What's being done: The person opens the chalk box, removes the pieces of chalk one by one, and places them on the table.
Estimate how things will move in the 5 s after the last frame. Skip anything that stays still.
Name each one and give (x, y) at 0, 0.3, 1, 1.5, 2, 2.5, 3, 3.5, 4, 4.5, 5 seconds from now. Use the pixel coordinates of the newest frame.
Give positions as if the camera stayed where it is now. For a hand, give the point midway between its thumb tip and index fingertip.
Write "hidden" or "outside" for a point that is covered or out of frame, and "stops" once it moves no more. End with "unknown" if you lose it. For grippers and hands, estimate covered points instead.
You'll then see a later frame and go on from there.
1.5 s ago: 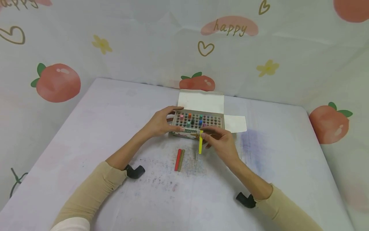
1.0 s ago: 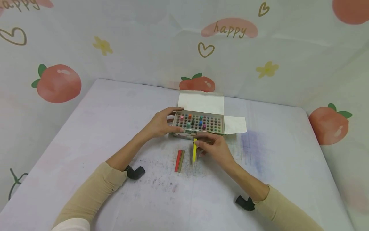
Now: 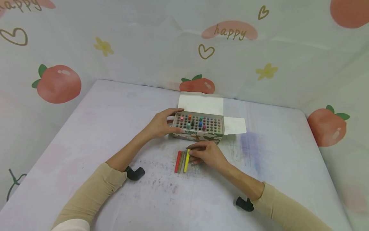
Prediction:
right hand: (186, 152) (186, 154) (188, 151) (196, 139) (201, 132) (205, 126) (206, 126) (203, 130) (203, 130) (203, 126) (205, 120)

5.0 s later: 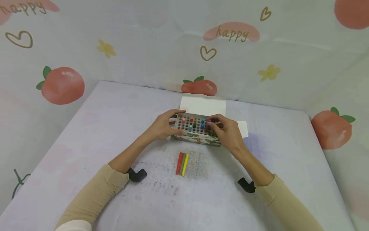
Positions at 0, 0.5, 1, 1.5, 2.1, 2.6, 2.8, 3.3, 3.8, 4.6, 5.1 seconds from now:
purple chalk stick: (208, 126) (210, 124) (207, 130) (202, 140) (198, 151) (195, 157) (192, 161) (191, 165) stops
right hand: (207, 122) (210, 118) (208, 124) (203, 132) (198, 142) (195, 148) (193, 151) (191, 156) (191, 156) (196, 139) (204, 128)

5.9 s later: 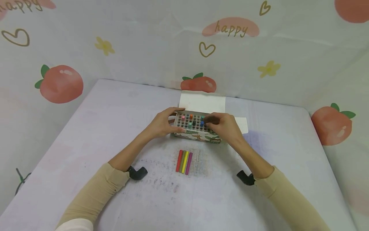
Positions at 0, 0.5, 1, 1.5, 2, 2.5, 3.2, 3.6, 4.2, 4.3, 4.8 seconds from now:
blue chalk stick: (202, 124) (202, 124) (202, 124) (203, 122) (204, 121) (209, 123) (208, 131) (207, 141) (200, 151) (200, 152) (197, 158)
right hand: (204, 123) (200, 126) (200, 126) (201, 123) (203, 119) (209, 116) (209, 124) (207, 132) (200, 142) (199, 144) (196, 149)

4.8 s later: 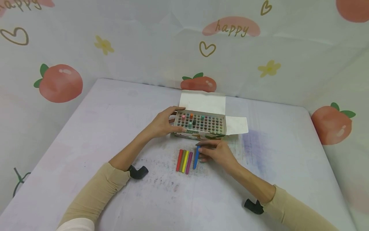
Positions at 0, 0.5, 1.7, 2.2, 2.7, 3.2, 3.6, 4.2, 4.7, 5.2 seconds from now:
right hand: (196, 149) (194, 154) (197, 140) (201, 130) (204, 118) (205, 115) (203, 116) (202, 119) stops

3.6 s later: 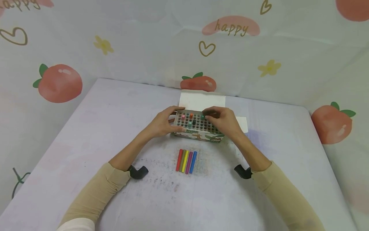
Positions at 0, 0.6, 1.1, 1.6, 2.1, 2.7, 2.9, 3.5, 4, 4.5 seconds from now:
teal chalk stick: (202, 117) (203, 117) (203, 118) (203, 117) (205, 115) (208, 114) (209, 116) (209, 123) (210, 131) (210, 140)
right hand: (203, 115) (202, 118) (201, 120) (201, 118) (202, 114) (208, 110) (210, 110) (210, 115) (210, 123) (209, 132)

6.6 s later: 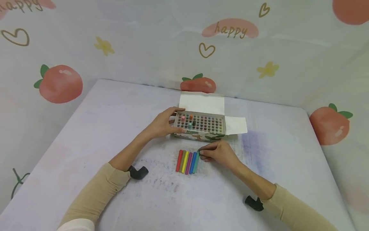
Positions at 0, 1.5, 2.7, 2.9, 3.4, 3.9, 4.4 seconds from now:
right hand: (199, 153) (200, 126) (193, 123) (192, 124) (192, 123) (193, 121) (196, 118)

